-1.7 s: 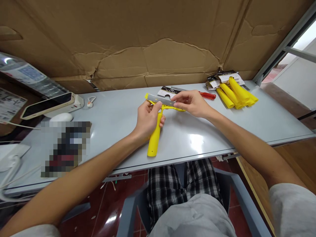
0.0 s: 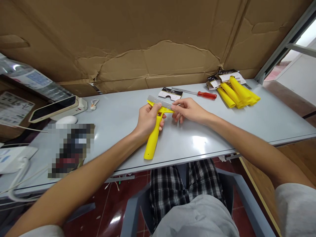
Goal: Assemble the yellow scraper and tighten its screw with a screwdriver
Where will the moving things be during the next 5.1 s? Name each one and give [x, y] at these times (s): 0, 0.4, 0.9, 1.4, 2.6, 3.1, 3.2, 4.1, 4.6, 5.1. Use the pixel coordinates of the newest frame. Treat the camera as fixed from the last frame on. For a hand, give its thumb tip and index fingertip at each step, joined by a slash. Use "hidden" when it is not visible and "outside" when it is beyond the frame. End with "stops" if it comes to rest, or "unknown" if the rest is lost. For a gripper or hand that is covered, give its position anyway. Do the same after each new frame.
yellow T-shaped scraper handle: [156, 129] [156, 130] [155, 128] [156, 132] [172, 130] [174, 127] [174, 127] [182, 122] [193, 110] [192, 110]
silver metal scraper blade: [161, 103] [162, 104] [161, 103] [164, 104] [170, 107] [170, 106] [170, 105] [174, 102] [187, 89] [185, 90]
left hand: [163, 103]/[161, 108] [162, 105]/[162, 109] [160, 103]/[160, 110] [162, 104]/[162, 111] [165, 109]/[164, 112] [163, 108]/[163, 110] [163, 108]/[163, 110] [165, 105]/[165, 108] [177, 125]/[181, 117] [171, 118]/[172, 111]
right hand: [165, 109]/[169, 111] [165, 110]/[177, 116] [166, 109]/[174, 115] [172, 110]/[174, 115] [176, 110]/[176, 114] [177, 105]/[178, 109] [177, 106]/[178, 109] [182, 101]/[188, 103] [193, 91]/[202, 90] [195, 92]/[200, 93]

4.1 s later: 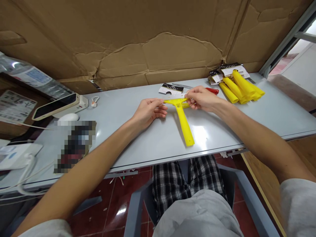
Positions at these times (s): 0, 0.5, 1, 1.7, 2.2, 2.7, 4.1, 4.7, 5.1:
yellow T-shaped scraper handle: [183, 118] [194, 106] [193, 107] [193, 108] [191, 112] [189, 117] [184, 121] stops
silver metal scraper blade: [174, 97] [188, 84] [186, 85] [185, 87] [183, 91] [180, 96] hidden hidden hidden
small yellow clamp plate: [185, 105] [185, 105] [178, 109] [175, 113] [173, 113] [162, 105] [173, 102] [177, 99] [175, 100]
left hand: [165, 101]/[165, 104] [178, 122]/[182, 113] [172, 114]/[173, 108] [165, 114]/[174, 109] [170, 115]/[175, 108] [159, 105]/[158, 84] [163, 96]/[163, 99] [170, 101]/[166, 102] [168, 100]/[166, 101]
right hand: [183, 97]/[189, 98] [194, 86]/[203, 86] [196, 88]/[202, 89] [192, 88]/[201, 91] [190, 92]/[197, 94] [186, 97]/[194, 98] [182, 101]/[189, 103] stops

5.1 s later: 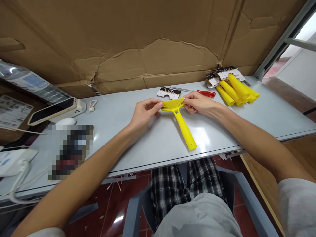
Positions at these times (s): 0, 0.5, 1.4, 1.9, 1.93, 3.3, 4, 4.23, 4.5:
left hand: [165, 103]/[164, 104] [167, 104]/[165, 105] [168, 108]/[166, 107] stops
right hand: [181, 104]/[189, 105] [182, 103]/[185, 106] [180, 104]/[184, 107] [179, 104]/[182, 104] [179, 104]/[182, 104] [181, 105]/[185, 108] [176, 106]/[184, 108] [177, 104]/[183, 107] [178, 103]/[180, 107]

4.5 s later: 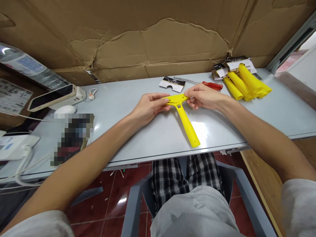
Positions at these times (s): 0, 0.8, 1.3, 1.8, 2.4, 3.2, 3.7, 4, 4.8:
small yellow clamp plate: [176, 99] [186, 73] [182, 90] stops
left hand: [170, 101]/[170, 97] [165, 97]/[167, 96] [163, 98]/[167, 93] [168, 99]/[168, 94] [168, 101]/[166, 95] [165, 99]/[160, 91] [164, 98]/[160, 92] [170, 101]/[165, 94] [166, 97]/[162, 92]
right hand: [182, 95]/[184, 99] [192, 81]/[192, 77] [179, 85]/[183, 89] [178, 94]/[182, 89] [178, 94]/[183, 91] [181, 93]/[184, 88] [180, 96]/[185, 90] [177, 96]/[183, 91] [180, 95]/[185, 89]

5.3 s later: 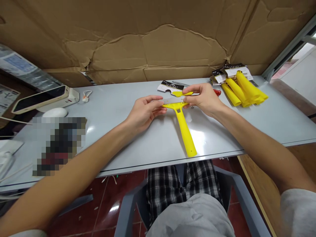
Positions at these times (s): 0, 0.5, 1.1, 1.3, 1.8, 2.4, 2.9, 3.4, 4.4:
small yellow clamp plate: [181, 94] [181, 93] [182, 94] [182, 96] [183, 95] [183, 94] [183, 69] [173, 97] [173, 102]
left hand: [164, 103]/[162, 99] [165, 104]/[165, 108] [164, 103]/[165, 106] [164, 103]/[165, 103] [163, 105]/[156, 96] [161, 104]/[154, 96] [160, 104]/[153, 96] [161, 104]/[152, 96] [163, 104]/[165, 97]
right hand: [180, 100]/[183, 94] [180, 100]/[183, 94] [179, 97]/[183, 95] [181, 101]/[183, 96] [180, 101]/[182, 95] [182, 100]/[183, 94] [181, 82]/[189, 78] [178, 92]/[185, 93] [177, 101]/[180, 99]

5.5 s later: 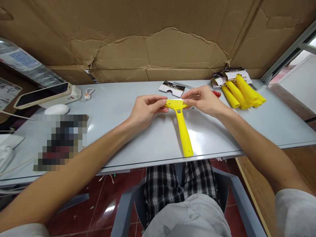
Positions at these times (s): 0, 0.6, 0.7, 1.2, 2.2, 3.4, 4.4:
yellow T-shaped scraper handle: [182, 128] [183, 124] [184, 124] [185, 125] [183, 122] [182, 124] [157, 128]
small yellow clamp plate: [176, 104] [175, 102] [175, 102] [176, 104] [174, 101] [174, 102] [167, 101]
left hand: [168, 101]/[168, 100] [166, 100]/[167, 96] [167, 101]/[167, 98] [167, 102]/[169, 101] [165, 99]/[162, 100] [166, 101]/[169, 104] [168, 101]/[171, 107]
right hand: [178, 103]/[182, 100] [179, 99]/[181, 99] [179, 99]/[182, 99] [181, 100]/[183, 97] [180, 98]/[182, 93] [181, 99]/[183, 95] [175, 108]/[179, 104]

